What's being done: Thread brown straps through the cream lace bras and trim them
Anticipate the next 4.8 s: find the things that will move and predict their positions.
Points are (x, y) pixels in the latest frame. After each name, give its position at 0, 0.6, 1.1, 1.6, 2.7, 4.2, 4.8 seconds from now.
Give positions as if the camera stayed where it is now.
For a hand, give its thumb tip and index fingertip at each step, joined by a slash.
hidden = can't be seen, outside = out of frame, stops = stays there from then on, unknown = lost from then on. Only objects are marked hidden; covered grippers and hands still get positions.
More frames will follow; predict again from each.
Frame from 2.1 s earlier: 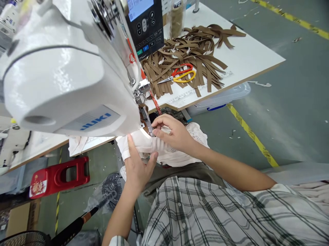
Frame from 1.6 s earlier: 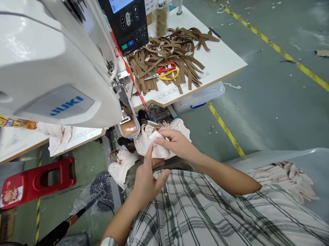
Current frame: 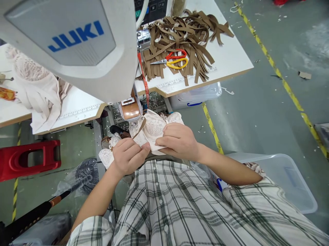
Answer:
cream lace bra: (153, 130) (162, 142) (166, 132) (151, 138) (148, 137) hidden hidden
cream lace bra: (107, 153) (107, 153) (107, 153) (105, 158) (165, 173) (165, 141) (148, 139)
left hand: (147, 145)/(150, 151) (145, 143)/(139, 133) (140, 141)/(143, 132) (102, 162)/(103, 166) (187, 157)/(178, 164) (154, 136)/(158, 137) (142, 143)/(146, 143)
right hand: (155, 146)/(155, 146) (186, 139)/(172, 140) (217, 115)/(227, 117) (153, 137)/(155, 125) unknown

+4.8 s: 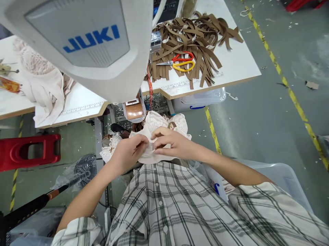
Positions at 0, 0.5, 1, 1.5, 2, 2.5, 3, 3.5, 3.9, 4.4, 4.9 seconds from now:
cream lace bra: (153, 142) (150, 139) (148, 149) (155, 145) (155, 146) (155, 143) (156, 140) (148, 132) (143, 129) (145, 122) (148, 118)
left hand: (144, 144)/(148, 144) (143, 150)/(146, 152) (142, 140)/(145, 140) (141, 139)/(144, 138) (148, 142)/(151, 141) (148, 139)/(150, 138) (139, 128)/(139, 126) (125, 125)/(136, 118) (125, 123)/(135, 118) (131, 124)/(134, 111) (130, 119)/(131, 111)
right hand: (155, 149)/(155, 149) (150, 157)/(149, 160) (147, 148)/(144, 150) (152, 137)/(149, 139) (155, 138)/(156, 143) (154, 139)/(152, 141) (146, 122)/(148, 126) (138, 113)/(143, 117) (143, 118)/(137, 110) (143, 108)/(137, 103) (141, 101)/(142, 105)

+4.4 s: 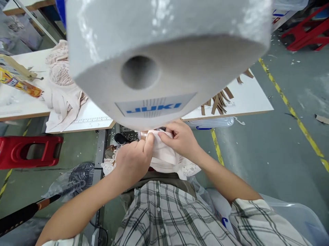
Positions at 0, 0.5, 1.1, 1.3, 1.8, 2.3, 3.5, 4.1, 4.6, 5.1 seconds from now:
cream lace bra: (167, 154) (170, 152) (173, 151) (170, 152) (166, 152) (166, 183) (160, 169) (169, 160) (175, 163) (168, 172)
red and yellow scissors: (198, 95) (198, 95) (198, 95) (198, 95) (198, 95) (198, 95) (198, 95) (198, 95) (193, 92) (186, 171)
left hand: (146, 146)/(150, 135) (145, 142)/(147, 134) (147, 141)/(150, 133) (146, 142)/(147, 132) (141, 142)/(140, 133) (145, 162)/(149, 164) (139, 157)/(140, 159) (147, 155)/(144, 162) (146, 153)/(146, 159) (146, 154)/(149, 159)
right hand: (160, 132)/(154, 127) (158, 126)/(160, 130) (159, 125)/(155, 125) (158, 126)/(153, 124) (158, 129)/(154, 120) (157, 184)/(162, 188) (145, 165)/(143, 159) (151, 157)/(148, 157) (194, 91)/(192, 82) (189, 169)/(187, 157)

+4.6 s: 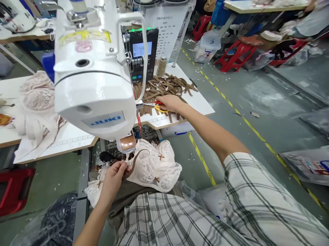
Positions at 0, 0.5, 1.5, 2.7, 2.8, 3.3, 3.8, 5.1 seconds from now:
cream lace bra: (153, 166) (146, 174) (141, 168) (144, 172) (142, 169) (144, 159) (142, 156) (145, 156)
red and yellow scissors: (158, 107) (158, 168) (141, 173) (155, 113) stops
left hand: (127, 162)/(129, 169) (126, 162)/(130, 167) (127, 162)/(128, 169) (125, 167)/(126, 170) (134, 169)/(132, 174) (129, 155)/(131, 149) (124, 150)/(126, 143) (124, 150)/(125, 145)
right hand: (160, 105)/(158, 100) (164, 168)/(161, 158) (146, 179)/(142, 166) (144, 169)/(142, 165) (141, 186)/(135, 171) (134, 137)/(138, 137) (128, 129)/(130, 129) (130, 128)/(129, 128)

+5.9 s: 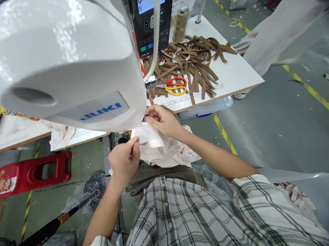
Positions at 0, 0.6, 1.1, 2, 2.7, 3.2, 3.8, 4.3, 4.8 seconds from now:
cream lace bra: (162, 147) (160, 150) (169, 152) (166, 159) (173, 155) (173, 155) (169, 166) (172, 147) (168, 147)
left hand: (135, 144)/(137, 139) (133, 147)/(138, 142) (154, 164)/(151, 159) (148, 165)/(149, 171) (148, 169)/(150, 165) (149, 168)/(151, 165) (127, 154)/(124, 152) (155, 166)/(156, 164) (86, 151)/(91, 155)
right hand: (146, 119)/(146, 116) (150, 125)/(153, 129) (157, 165)/(158, 165) (169, 154)/(166, 152) (195, 148)/(194, 146) (196, 151)/(198, 154) (201, 148)/(195, 149) (154, 180)/(146, 163) (166, 174)/(166, 176)

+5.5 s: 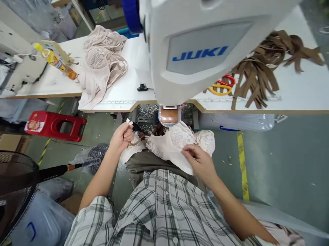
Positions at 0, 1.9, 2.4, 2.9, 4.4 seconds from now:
cream lace bra: (177, 145) (193, 138) stops
cream lace bra: (131, 148) hidden (143, 144) (152, 144) (161, 141)
right hand: (183, 152)/(183, 151) (178, 147)/(176, 149) (182, 168)/(180, 163) (178, 146)/(173, 145) (178, 146)/(175, 145)

